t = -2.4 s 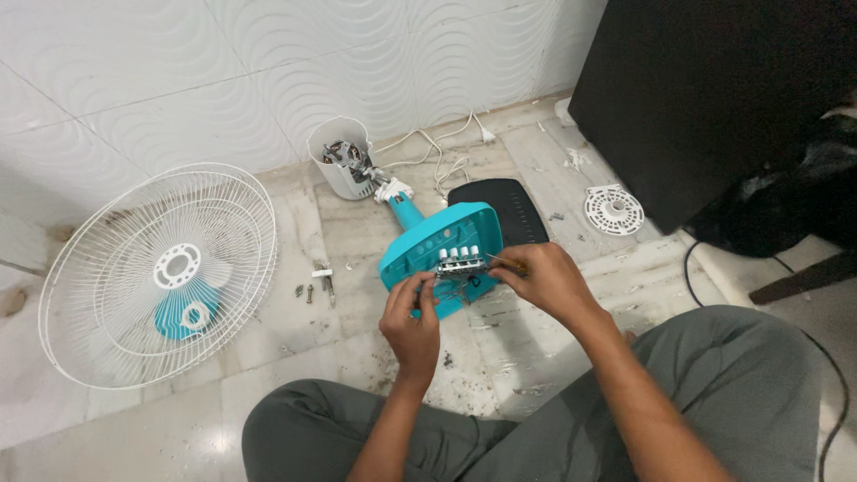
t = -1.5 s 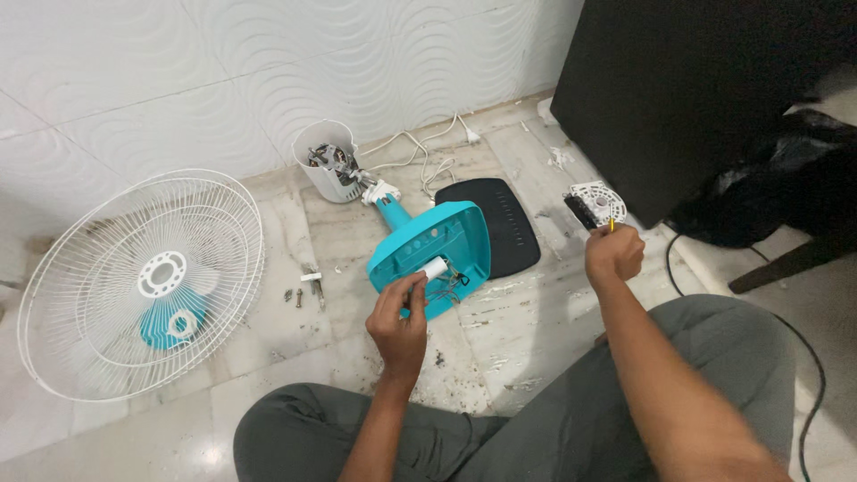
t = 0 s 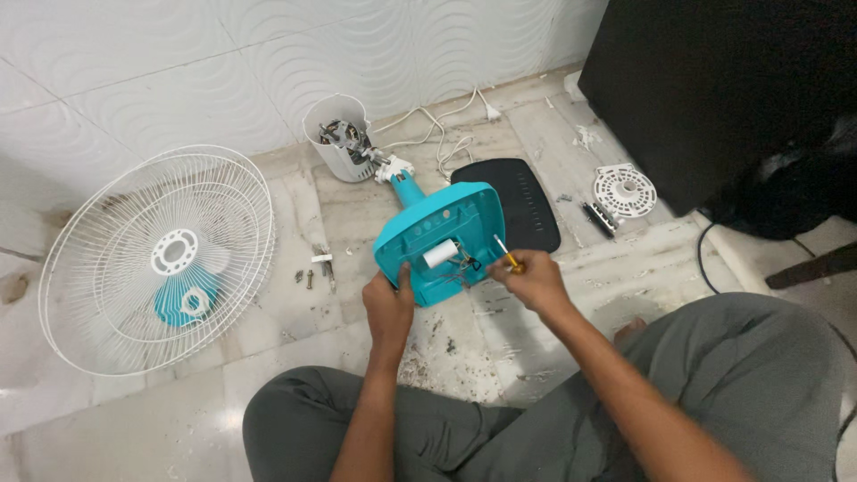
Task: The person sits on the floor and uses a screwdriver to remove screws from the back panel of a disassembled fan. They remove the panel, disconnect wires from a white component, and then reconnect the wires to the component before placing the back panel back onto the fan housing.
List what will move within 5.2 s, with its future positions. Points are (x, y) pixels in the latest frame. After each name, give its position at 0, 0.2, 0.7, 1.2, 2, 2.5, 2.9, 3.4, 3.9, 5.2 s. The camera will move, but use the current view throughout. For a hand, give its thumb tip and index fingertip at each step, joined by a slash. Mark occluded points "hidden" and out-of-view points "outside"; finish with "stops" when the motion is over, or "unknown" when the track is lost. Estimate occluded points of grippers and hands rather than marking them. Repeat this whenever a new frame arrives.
yellow-handled screwdriver: (510, 257) (490, 270) (470, 275) (442, 283) (445, 281) (445, 281) (445, 282) (446, 283) (445, 283) (443, 276)
left hand: (408, 262)/(403, 277) (400, 259)/(395, 275) (406, 272)/(382, 276) (420, 263)/(420, 240) (417, 259)/(416, 241) (418, 259)/(416, 241) (419, 259)/(417, 242) (420, 260)/(418, 242) (420, 259)/(418, 242) (397, 263)/(385, 241)
right hand: (491, 269)/(495, 268) (478, 279)/(480, 276) (463, 287)/(467, 280) (447, 292)/(439, 283) (451, 284)/(440, 283) (453, 283)/(438, 285) (454, 281)/(435, 285) (453, 285)/(435, 290) (453, 281)/(434, 290) (447, 281)/(434, 280)

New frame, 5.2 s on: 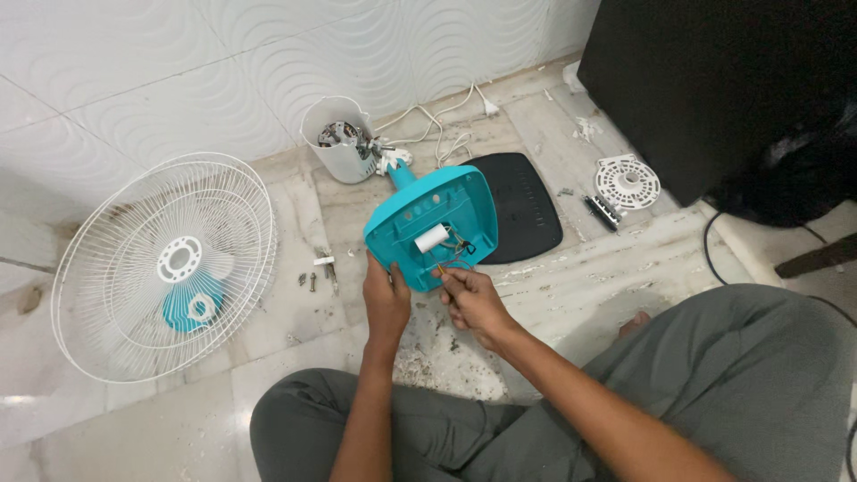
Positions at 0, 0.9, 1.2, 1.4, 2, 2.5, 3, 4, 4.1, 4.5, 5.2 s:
left hand: (394, 261)/(381, 239) (393, 261)/(380, 237) (396, 264)/(381, 238) (395, 264)/(382, 238) (396, 263)/(383, 240) (397, 261)/(381, 239) (395, 262)/(384, 240) (428, 276)/(424, 278) (422, 268)/(417, 255) (427, 264)/(422, 239) (427, 261)/(422, 240)
right hand: (444, 278)/(432, 277) (445, 275)/(436, 269) (453, 289)/(446, 261) (447, 286)/(442, 258) (445, 272)/(435, 271) (452, 277)/(448, 259) (449, 273)/(438, 274) (451, 269)/(440, 278) (450, 269)/(440, 277) (448, 269)/(448, 259) (450, 261)/(441, 266)

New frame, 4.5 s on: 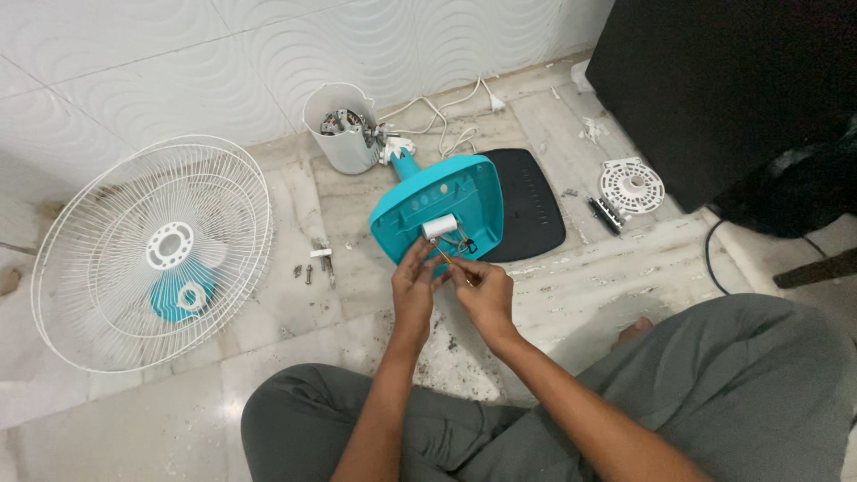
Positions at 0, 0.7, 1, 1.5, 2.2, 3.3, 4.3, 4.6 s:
yellow-handled screwdriver: (449, 261) (450, 265) (458, 269) (448, 260) (457, 265) (454, 255) (471, 255) (469, 257)
left hand: (430, 260)/(426, 235) (430, 257)/(425, 235) (429, 256)/(425, 234) (430, 256)/(425, 233) (432, 254)/(424, 232) (429, 242)/(426, 235) (443, 255)/(445, 246) (443, 256)/(445, 246)

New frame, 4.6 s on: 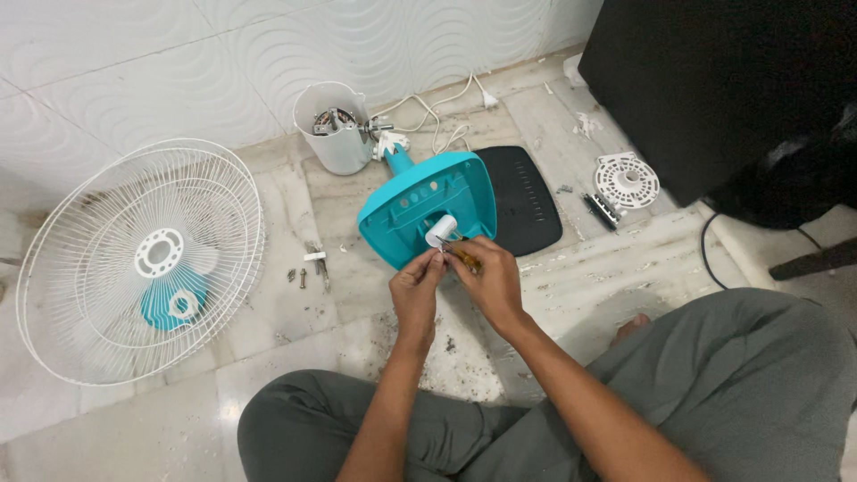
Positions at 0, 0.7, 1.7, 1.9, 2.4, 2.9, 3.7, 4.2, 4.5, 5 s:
yellow-handled screwdriver: (465, 258) (505, 243) (573, 255) (540, 259) (486, 276) (484, 287) stops
white cylindrical capacitor: (441, 230) (439, 241) (429, 244) (424, 246) (412, 248) (436, 235) (451, 220) (439, 240) (449, 230) (430, 252)
left hand: (438, 257)/(440, 247) (436, 255)/(432, 253) (433, 259)/(418, 246) (432, 257)/(414, 247) (418, 255)/(406, 246) (440, 236)/(420, 225) (456, 222)/(439, 211) (445, 248)/(425, 233) (454, 235)/(434, 217) (433, 254)/(414, 242)
right hand: (448, 256)/(450, 242) (489, 242)/(493, 233) (555, 255)/(576, 255) (521, 269)/(538, 266) (499, 291)/(494, 269) (489, 292)/(488, 289) (499, 288)/(493, 285) (495, 297)/(492, 290) (497, 293)/(481, 288) (495, 288)/(480, 281)

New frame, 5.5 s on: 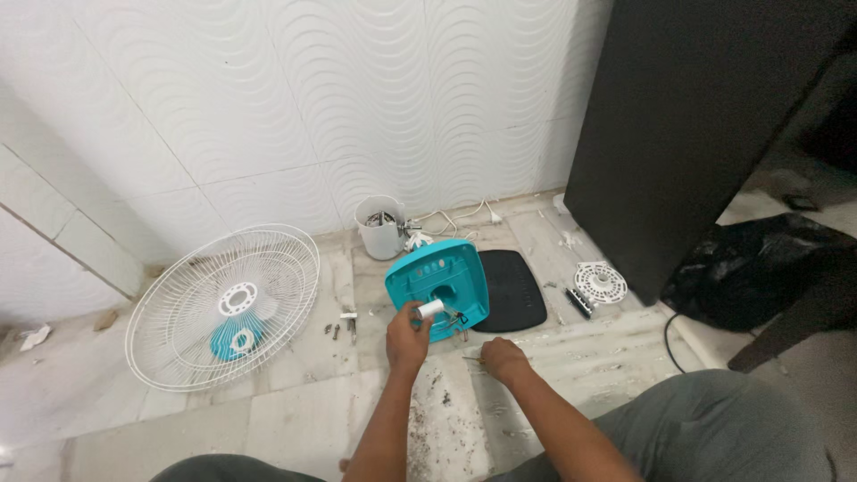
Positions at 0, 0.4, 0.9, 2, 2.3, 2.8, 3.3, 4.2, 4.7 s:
yellow-handled screwdriver: (478, 360) (471, 359) (486, 322) (487, 327) (491, 331) (504, 309) (489, 326) (486, 304) (441, 302)
white cylindrical capacitor: (430, 309) (431, 305) (427, 312) (483, 346) (491, 351) stops
left hand: (432, 317)/(422, 304) (435, 312)/(422, 303) (430, 316)/(419, 305) (457, 348)/(450, 321) (448, 358)/(440, 329) (417, 319)/(403, 321) (399, 310)/(398, 309) (352, 296)/(344, 273) (299, 300)/(288, 277)
right hand: (489, 355)/(490, 357) (485, 365)/(477, 361) (490, 332)/(486, 322) (489, 337)/(479, 323) (497, 341)/(485, 330) (489, 307)/(495, 293) (477, 328)/(475, 316) (481, 282)/(466, 275) (445, 277)/(424, 270)

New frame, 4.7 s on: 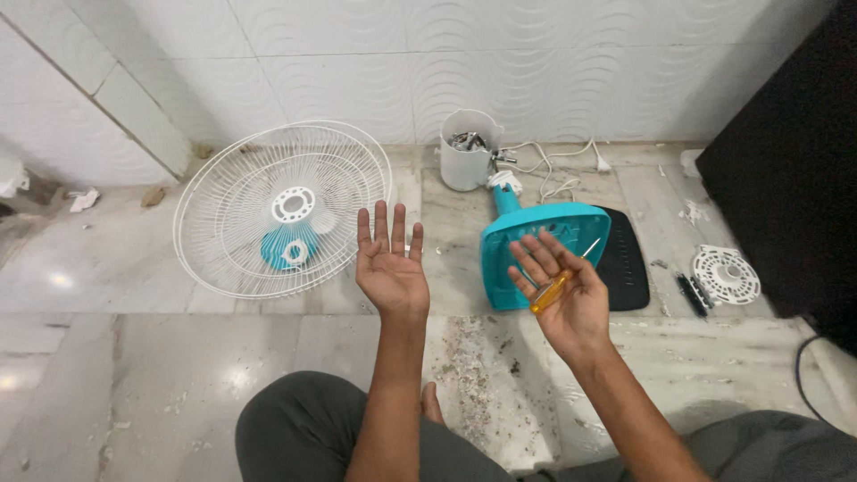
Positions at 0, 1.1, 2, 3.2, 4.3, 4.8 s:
yellow-handled screwdriver: (558, 284) (570, 271) (673, 302) (593, 313) (580, 309) (610, 311)
white cylindrical capacitor: (570, 334) (570, 334) (570, 334) (557, 330) (532, 320) (579, 311)
left hand: (377, 243)/(364, 208) (356, 242)/(352, 210) (434, 251)/(439, 239) (533, 309)/(527, 302) (552, 318)/(551, 298) (564, 321)/(568, 305)
right hand: (571, 253)/(542, 235) (592, 231)/(556, 221) (696, 269)/(665, 258) (562, 328)/(573, 315) (550, 317)/(543, 300) (606, 304)/(575, 289)

